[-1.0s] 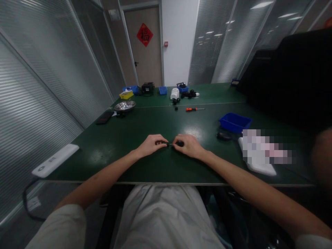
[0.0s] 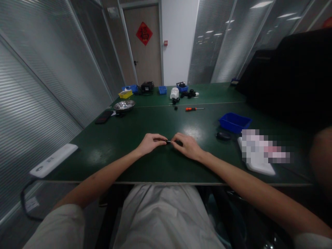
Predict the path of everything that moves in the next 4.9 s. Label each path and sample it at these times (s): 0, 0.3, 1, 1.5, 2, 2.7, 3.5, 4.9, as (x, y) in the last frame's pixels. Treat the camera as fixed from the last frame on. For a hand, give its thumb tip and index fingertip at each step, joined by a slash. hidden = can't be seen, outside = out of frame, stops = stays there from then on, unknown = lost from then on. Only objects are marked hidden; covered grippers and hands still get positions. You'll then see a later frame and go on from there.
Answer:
small black-handled screwdriver: (176, 143) (175, 146) (174, 146) (180, 139) (180, 138) (180, 139) (179, 139) (177, 142)
small black plastic part: (167, 142) (167, 144) (166, 144) (167, 143) (163, 141) (92, 131) hidden hidden
left hand: (166, 143)/(168, 141) (167, 147)/(169, 145) (167, 142)/(168, 140) (167, 142)/(170, 141) (162, 142)/(166, 141) (93, 131)/(92, 129) (93, 131)/(92, 130) unknown

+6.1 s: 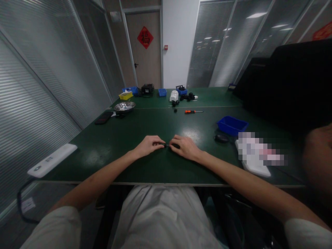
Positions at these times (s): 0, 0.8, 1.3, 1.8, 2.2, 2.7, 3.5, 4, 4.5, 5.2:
small black plastic part: (165, 145) (166, 146) (166, 146) (166, 145) (165, 145) (163, 143) (144, 132) (97, 130) stops
left hand: (164, 147)/(167, 145) (164, 147)/(167, 146) (165, 148)/(167, 146) (165, 147)/(167, 146) (164, 145)/(165, 146) (163, 142)/(166, 143) (144, 135)/(147, 131) (99, 129)/(97, 130) (97, 131)/(96, 128) (96, 132)/(96, 129)

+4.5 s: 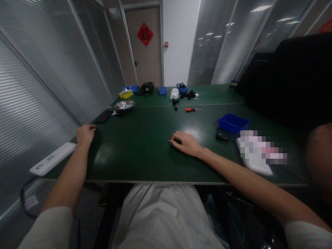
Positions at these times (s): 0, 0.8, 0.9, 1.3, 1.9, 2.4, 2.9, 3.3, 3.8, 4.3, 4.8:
small black plastic part: (95, 129) (96, 129) (96, 129) (96, 130) (97, 130) (157, 138) (167, 143) (167, 143) (166, 142) (167, 144) (164, 141)
left hand: (97, 129)/(96, 127) (96, 131)/(96, 128) (96, 131)/(96, 128) (95, 130)/(95, 129) (96, 130)/(94, 130) (155, 139)/(155, 139) (166, 145)/(168, 142) (166, 145)/(168, 143) (165, 144)/(167, 142) (166, 145)/(168, 143) (164, 140)/(166, 140)

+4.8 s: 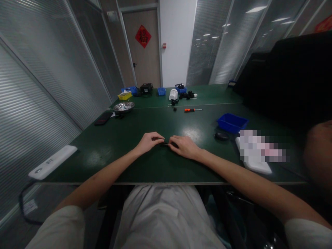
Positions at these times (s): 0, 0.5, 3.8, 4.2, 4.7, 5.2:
small black plastic part: (163, 142) (166, 143) hidden (94, 133) (156, 139) (164, 142)

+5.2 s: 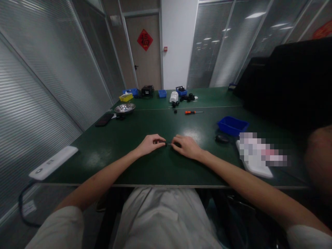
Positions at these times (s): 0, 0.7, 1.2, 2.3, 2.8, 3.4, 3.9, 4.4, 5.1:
small black plastic part: (165, 144) (166, 145) (167, 146) (167, 145) (162, 143) (94, 133) (94, 134) (95, 134) (135, 132)
left hand: (164, 143)/(166, 142) (165, 146)/(167, 144) (166, 148)/(168, 146) (165, 145)/(168, 143) (159, 143)/(163, 141) (96, 133)/(96, 131) (95, 133)/(95, 131) (94, 133)/(95, 134) (134, 132)/(135, 131)

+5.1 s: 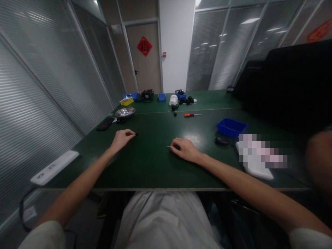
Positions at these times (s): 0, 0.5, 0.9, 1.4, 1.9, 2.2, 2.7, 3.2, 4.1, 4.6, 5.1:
small black plastic part: (136, 135) (166, 146) (165, 147) (167, 147) (168, 149) (167, 148) (164, 146) (166, 149) (162, 147) (103, 134) (101, 135)
left hand: (135, 135)/(135, 134) (166, 149)/(167, 145) (166, 149)/(167, 146) (165, 148)/(167, 146) (167, 150)/(169, 149) (167, 150)/(168, 148) (163, 143)/(165, 145) (165, 152)/(167, 150) (162, 150)/(164, 148) (104, 135)/(103, 134) (102, 135)/(101, 133)

